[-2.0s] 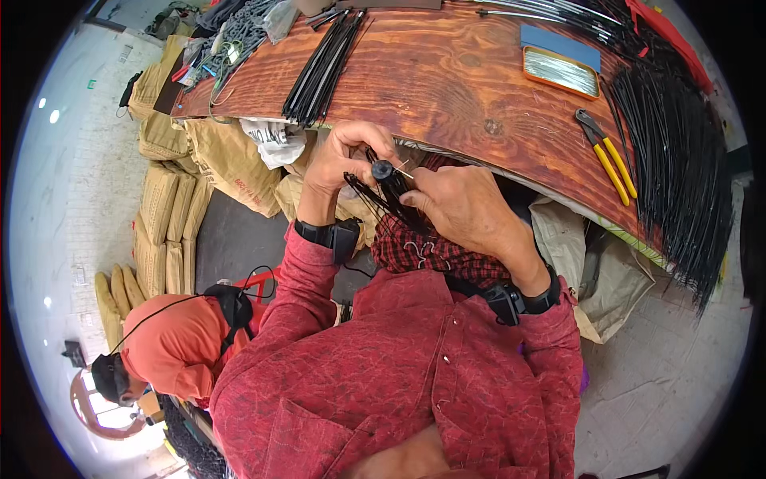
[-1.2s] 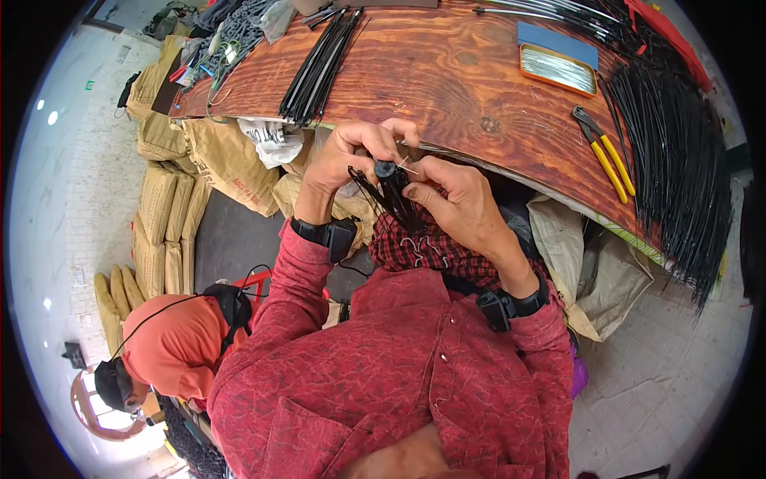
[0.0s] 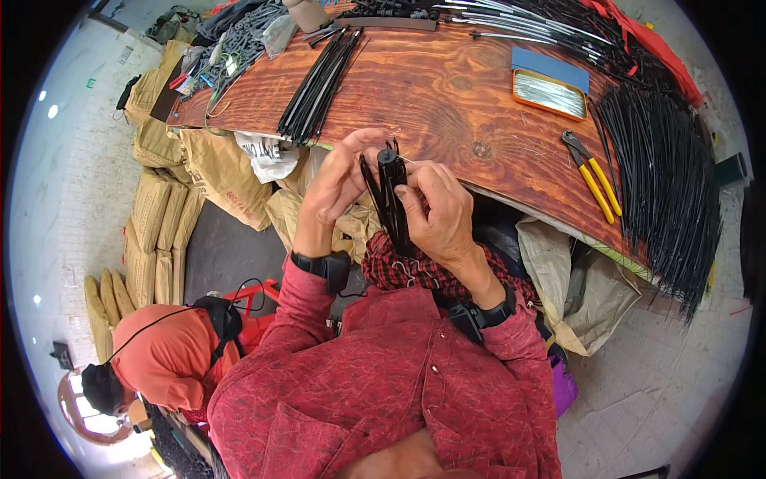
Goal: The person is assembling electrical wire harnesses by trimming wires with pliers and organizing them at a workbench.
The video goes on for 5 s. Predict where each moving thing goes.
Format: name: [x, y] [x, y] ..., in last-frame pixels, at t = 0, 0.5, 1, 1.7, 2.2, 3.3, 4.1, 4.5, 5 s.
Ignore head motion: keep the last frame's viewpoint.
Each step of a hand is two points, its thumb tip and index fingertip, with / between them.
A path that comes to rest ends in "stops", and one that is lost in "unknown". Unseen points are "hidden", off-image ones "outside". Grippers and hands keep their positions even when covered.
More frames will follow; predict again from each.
black umbrella frame with ribs: [393, 192] [380, 180] [386, 185] [390, 191] [406, 190] [422, 184] [423, 172] [425, 175] [423, 179]
left hand: [365, 156]/[382, 131] [376, 158]/[373, 124] [375, 165]/[380, 131] [386, 172]/[390, 139] [407, 173]/[410, 141] [429, 173]/[430, 148] [439, 176]/[436, 154] [436, 181]/[436, 159] [434, 189]/[438, 164]
right hand: [403, 188]/[414, 184] [394, 175]/[403, 171] [395, 179]/[406, 177] [398, 186]/[411, 186] [423, 187]/[428, 179] [447, 175]/[448, 164] [458, 171]/[452, 181] [450, 180]/[449, 194] [547, 173]/[554, 170]

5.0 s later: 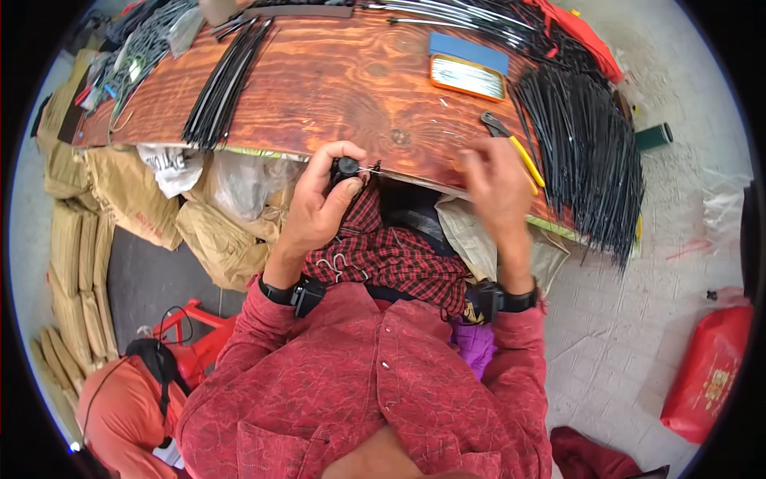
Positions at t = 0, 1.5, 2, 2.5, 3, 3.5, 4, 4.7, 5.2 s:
black umbrella frame with ribs: [345, 174] [361, 176] [365, 183] [367, 198] [377, 203] [384, 195] [375, 193] [404, 194] [379, 193]
yellow-handled pliers: [507, 138] [436, 176] [440, 181] [445, 225] [454, 227] [470, 211] [459, 216] [484, 190] [442, 229]
left hand: [358, 183]/[360, 156] [376, 189]/[383, 162] [378, 199]/[386, 170] [385, 215]/[396, 190] [391, 220]/[401, 194] [399, 211]/[406, 187] [390, 211]/[396, 183] [414, 211]/[419, 187] [390, 211]/[395, 185]
right hand: [470, 155]/[477, 151] [469, 186]/[460, 163] [475, 192]/[466, 175] [455, 242]/[479, 260] [464, 231]/[488, 261] [474, 240]/[511, 229] [460, 227]/[494, 255] [488, 216]/[536, 222] [465, 218]/[489, 254]

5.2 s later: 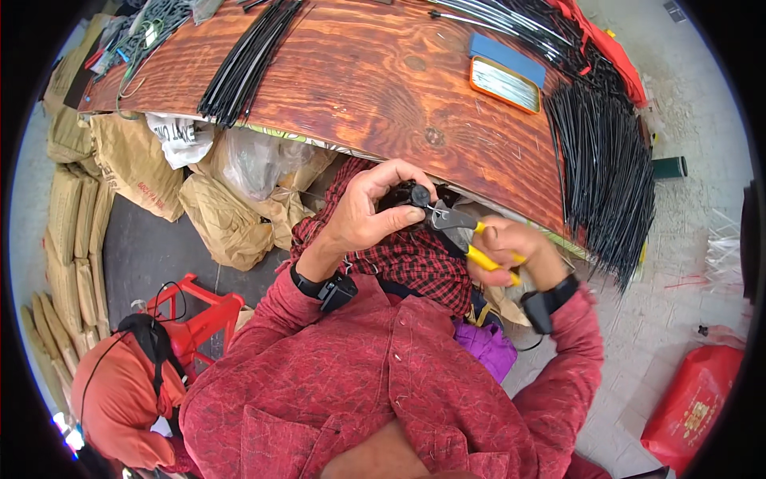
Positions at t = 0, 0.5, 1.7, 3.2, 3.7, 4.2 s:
black umbrella frame with ribs: [409, 194] [386, 168] [363, 169] [332, 174] [331, 176] [328, 170]
yellow-handled pliers: [469, 237] [445, 214] [428, 215] [371, 159] [369, 152] [364, 159]
left hand: [420, 214]/[426, 187] [394, 185]/[399, 157] [372, 179]/[380, 153] [337, 152]/[331, 127] [324, 147]/[330, 122] [322, 143]/[326, 117]
right hand: [493, 229]/[508, 265] [457, 263]/[467, 242] [466, 218]/[435, 257] [339, 196]/[347, 159] [336, 179]/[348, 154] [337, 178]/[346, 157]

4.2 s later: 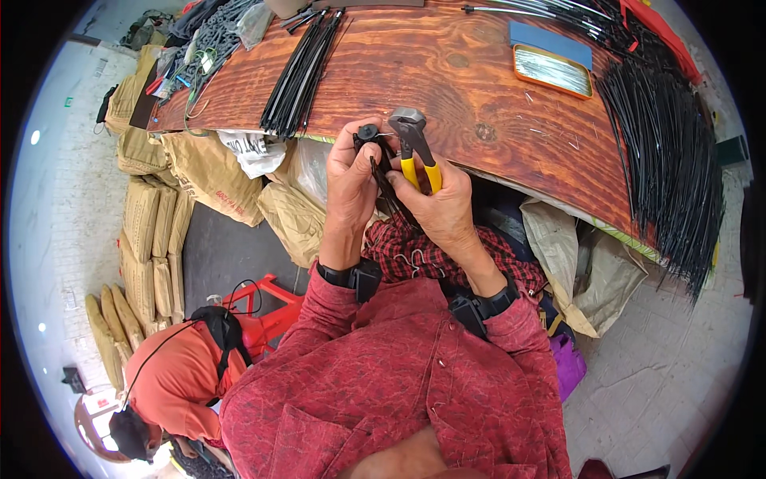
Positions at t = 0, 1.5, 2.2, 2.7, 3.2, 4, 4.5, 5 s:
black umbrella frame with ribs: [382, 171] [404, 162] [407, 168] [411, 163] [418, 167] [437, 155] [451, 170] [455, 167]
yellow-handled pliers: [418, 159] [449, 175] [451, 178] [466, 172] [548, 151] [510, 174] [524, 187] [532, 183]
left hand: [370, 145]/[376, 121] [422, 155]/[420, 140] [420, 163]/[422, 147] [425, 155]/[426, 145] [420, 139]/[426, 132] [457, 168]/[455, 153] [469, 186]/[470, 165] [474, 183]/[480, 161]
right hand: [393, 178]/[400, 158] [420, 186]/[426, 169] [426, 192]/[423, 183] [438, 187]/[436, 177] [538, 161]/[532, 170] [539, 200]/[518, 175] [562, 209]/[541, 177] [568, 204]/[553, 170]

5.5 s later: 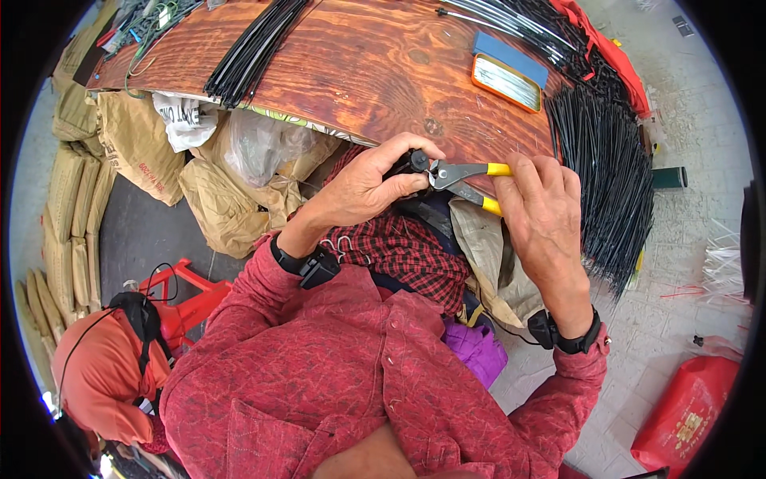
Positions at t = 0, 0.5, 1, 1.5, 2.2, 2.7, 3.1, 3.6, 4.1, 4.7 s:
black umbrella frame with ribs: [410, 164] [404, 166] [395, 151] [397, 168] [405, 164] [410, 164] [357, 159] [316, 196] [371, 243] [417, 216]
yellow-handled pliers: [481, 184] [459, 220] [462, 196] [447, 226] [468, 220] [471, 215] [452, 162] [500, 149] stops
left hand: [426, 183]/[438, 158] [416, 186]/[424, 163] [410, 169]/[415, 147] [408, 190]/[416, 168] [422, 183]/[429, 162] [425, 180]/[430, 156] [365, 128]/[375, 106] [239, 131]/[250, 120] [314, 187]/[320, 184] [329, 203]/[340, 225]
right hand: [508, 199]/[509, 184] [462, 210]/[486, 252] [460, 231]/[486, 193] [473, 212]/[451, 277] [495, 224]/[476, 264] [490, 224]/[484, 251] [472, 180]/[455, 203] [489, 180]/[498, 167] [364, 264]/[366, 221] [391, 225]/[397, 209]

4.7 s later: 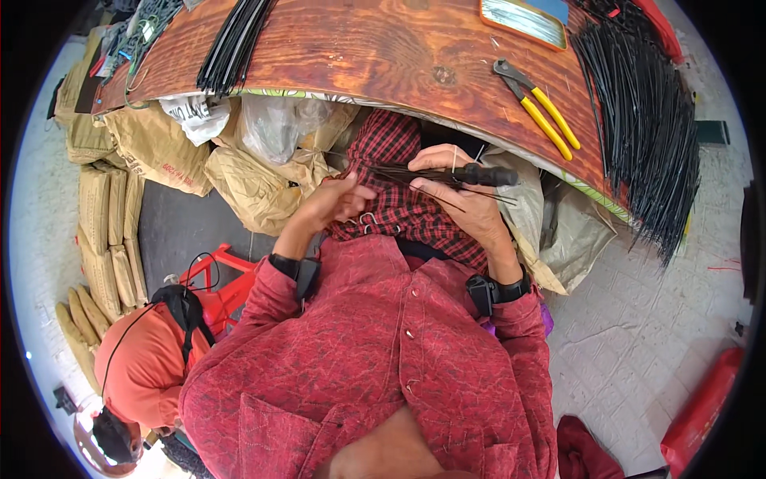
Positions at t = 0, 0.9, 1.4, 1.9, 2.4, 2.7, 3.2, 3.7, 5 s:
black umbrella frame with ribs: [440, 177] [348, 141] [333, 159] [382, 164] [410, 160] [399, 187] [379, 208] [399, 197] [406, 160]
left hand: [352, 171]/[368, 193] [340, 147]/[345, 126] [331, 175]/[340, 152] [374, 191]/[375, 157] [352, 164]/[370, 150] [339, 175]/[346, 182] [328, 159]/[329, 142] [364, 164]/[371, 153] [376, 147]/[379, 152]
right hand: [412, 190]/[416, 172] [387, 163]/[374, 134] [382, 163]/[372, 155] [373, 185]/[368, 162] [401, 173]/[400, 146] [404, 209]/[409, 178] [417, 262]/[414, 244] [394, 208]/[394, 175] [381, 180]/[395, 151]

